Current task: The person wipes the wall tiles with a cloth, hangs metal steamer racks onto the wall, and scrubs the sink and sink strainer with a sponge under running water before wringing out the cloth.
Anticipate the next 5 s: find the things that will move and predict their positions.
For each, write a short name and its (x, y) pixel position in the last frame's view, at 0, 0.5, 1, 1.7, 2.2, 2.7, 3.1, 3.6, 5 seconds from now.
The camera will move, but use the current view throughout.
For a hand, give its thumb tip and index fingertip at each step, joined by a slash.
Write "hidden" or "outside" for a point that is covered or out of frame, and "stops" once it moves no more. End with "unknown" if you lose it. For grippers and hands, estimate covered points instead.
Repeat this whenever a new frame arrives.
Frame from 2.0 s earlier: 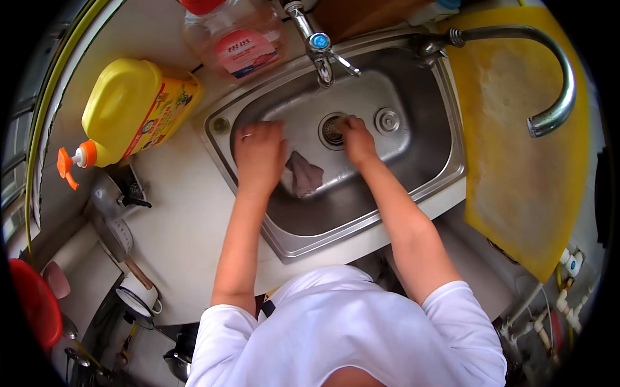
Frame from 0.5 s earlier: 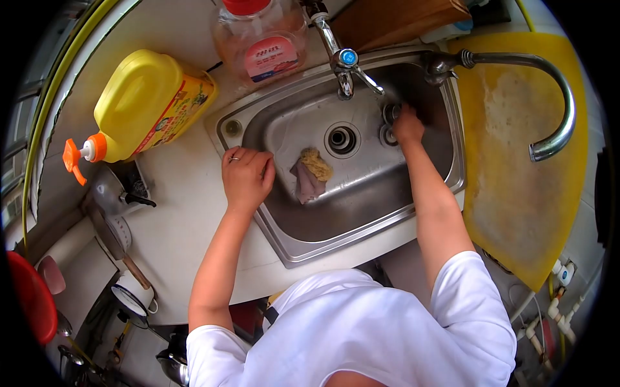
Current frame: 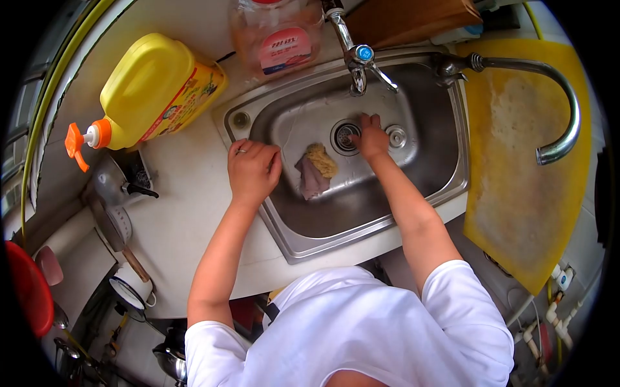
yellow loofah sponge: (322, 160) (326, 144) (310, 107) (372, 153) (301, 127) (330, 206) (366, 204) (414, 201) (381, 113)
gray-purple cloth: (311, 178) (311, 178) (311, 178) (311, 178) (311, 178) (311, 178) (311, 178) (311, 178) (295, 175)
round metal drain stopper: (395, 137) (395, 137) (395, 137) (353, 163) (283, 130) (318, 132) stops
left hand: (276, 154)/(276, 152) (276, 155)/(276, 153) (276, 154)/(277, 152) (275, 154)/(276, 152) (276, 154)/(276, 151) (277, 154)/(277, 152) (276, 154)/(277, 151) (275, 155)/(275, 152) (316, 188)/(311, 178)
right hand: (356, 133)/(360, 120) (331, 151)/(330, 137) (322, 118)/(314, 111) (370, 166)/(375, 154) (296, 123)/(300, 121) (336, 208)/(338, 202) (340, 227)/(344, 223) (415, 214)/(409, 197) (375, 113)/(377, 106)

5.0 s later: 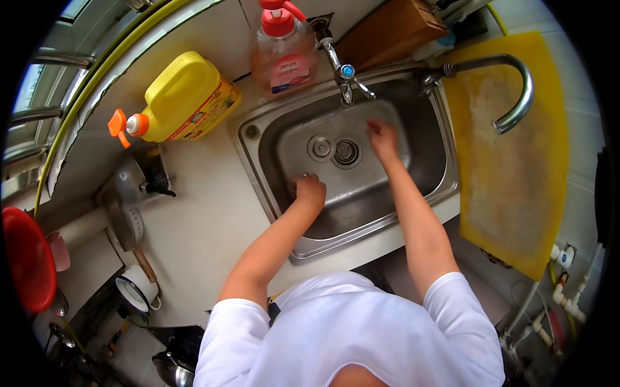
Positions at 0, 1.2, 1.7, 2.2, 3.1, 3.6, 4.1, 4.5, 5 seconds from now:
gray-purple cloth: (298, 186) (333, 122) (341, 128) (323, 129) (341, 129) (349, 149) (357, 147) (373, 160) (369, 171)
chrome faucet lever handle: (363, 88) (362, 72) (368, 79) (368, 80) (354, 94) stops
left hand: (317, 198)/(313, 189) (331, 112)/(333, 116) (339, 112)/(341, 113) (332, 124)/(323, 125) (336, 120)/(337, 118) (345, 135)/(346, 134) (349, 151)/(349, 142) (356, 164)/(376, 146) (358, 178)/(367, 165)
right hand: (368, 128)/(370, 122) (366, 81)/(354, 64) (372, 86)/(376, 70) (368, 94)/(371, 80) (361, 136)/(353, 107) (345, 160)/(344, 149) (355, 152)/(347, 143) (362, 177)/(357, 162) (348, 194)/(349, 186)

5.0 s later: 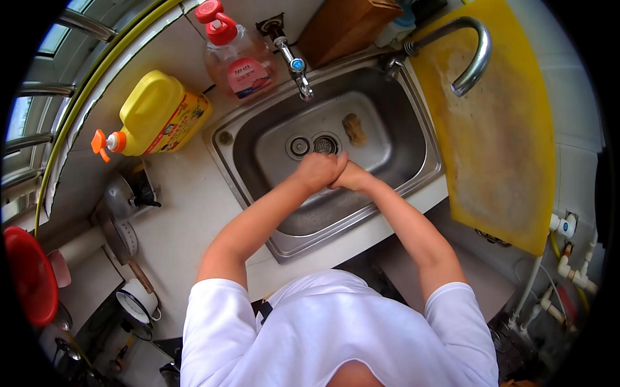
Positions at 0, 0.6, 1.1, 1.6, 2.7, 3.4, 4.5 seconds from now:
yellow loofah sponge: (355, 130) (355, 130) (351, 121) (352, 134) (334, 183) (351, 188) (409, 171)
gray-purple cloth: (343, 162) (342, 174) (372, 180) (372, 180) (377, 172) (390, 185) (445, 177)
left hand: (334, 171)/(342, 156) (346, 186)/(350, 175) (358, 137)/(364, 130) (350, 144)/(349, 129) (338, 196)/(328, 181) (329, 186)/(328, 181) (406, 264)/(412, 257)
right hand: (327, 188)/(326, 180) (345, 179)/(343, 171) (377, 183)/(380, 172) (376, 183)/(380, 172) (352, 178)/(367, 158) (364, 187)/(379, 174) (431, 172)/(436, 161)

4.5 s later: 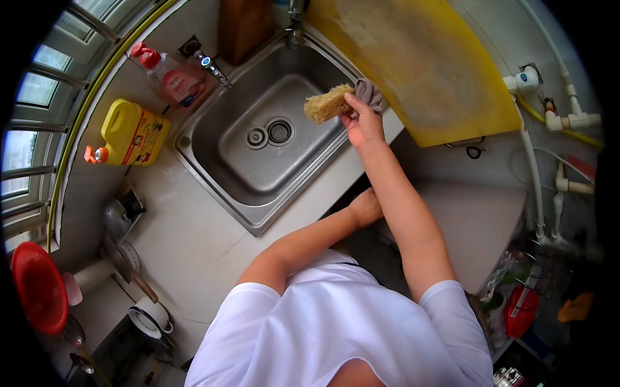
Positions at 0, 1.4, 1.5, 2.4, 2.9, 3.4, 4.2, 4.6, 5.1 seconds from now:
yellow loofah sponge: (328, 104) (282, 113) (281, 113) (273, 117) (270, 115) (272, 115) (294, 112) (296, 115) (289, 114)
gray-purple cloth: (368, 96) (326, 95) (326, 95) (315, 103) (316, 103) (318, 103) (336, 100) stops
left hand: (388, 207)/(392, 198) (265, 123)/(265, 121) (262, 123)/(265, 122) (273, 144)/(268, 139) (267, 136)/(257, 132) (262, 130)/(257, 126) (281, 129)/(275, 125) (286, 135)/(280, 134) (274, 135)/(267, 133)
right hand: (348, 95)/(355, 87) (306, 111)/(307, 96) (305, 111)/(306, 97) (293, 115)/(296, 104) (295, 120)/(297, 106) (296, 121)/(298, 104) (316, 116)/(320, 100) stops

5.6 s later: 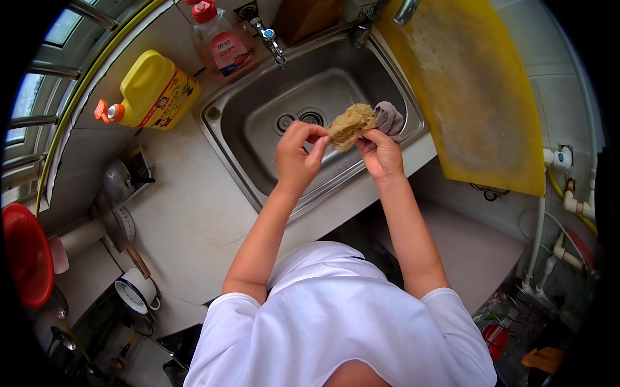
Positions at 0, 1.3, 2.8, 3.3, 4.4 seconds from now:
yellow loofah sponge: (352, 126) (378, 122) (303, 155) hidden (136, 168)
gray-purple cloth: (387, 119) (416, 114) (352, 128) (344, 116) (304, 141)
left hand: (326, 139)/(323, 134) (387, 224)/(386, 222) (290, 172)/(286, 171) (297, 154)/(303, 146) (196, 157)/(192, 153)
right hand: (364, 130)/(369, 112) (395, 124)/(400, 106) (338, 134)/(344, 123) (335, 119)/(335, 112) (298, 144)/(302, 131)

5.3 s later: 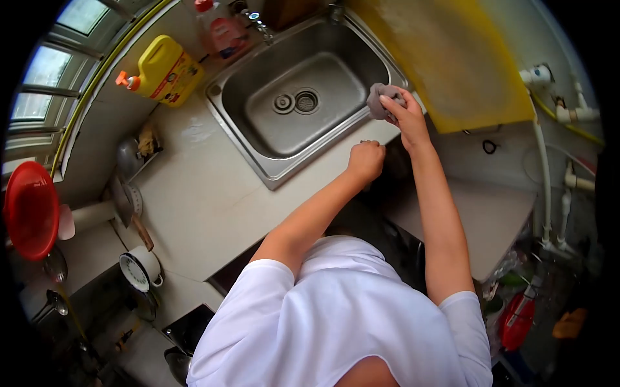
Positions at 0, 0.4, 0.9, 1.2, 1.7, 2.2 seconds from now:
gray-purple cloth: (384, 102) (389, 124) (339, 149) (331, 133) (320, 111) (311, 93)
left hand: (380, 157)/(378, 156) (367, 152)/(365, 143) (333, 186)/(340, 130) (294, 169)/(289, 131) (308, 91)/(305, 89) (305, 106)/(304, 90)
right hand: (383, 98)/(387, 89) (406, 113)/(389, 115) (329, 168)/(322, 153) (282, 163)/(274, 148) (315, 93)/(317, 91) (315, 97)/(313, 88)

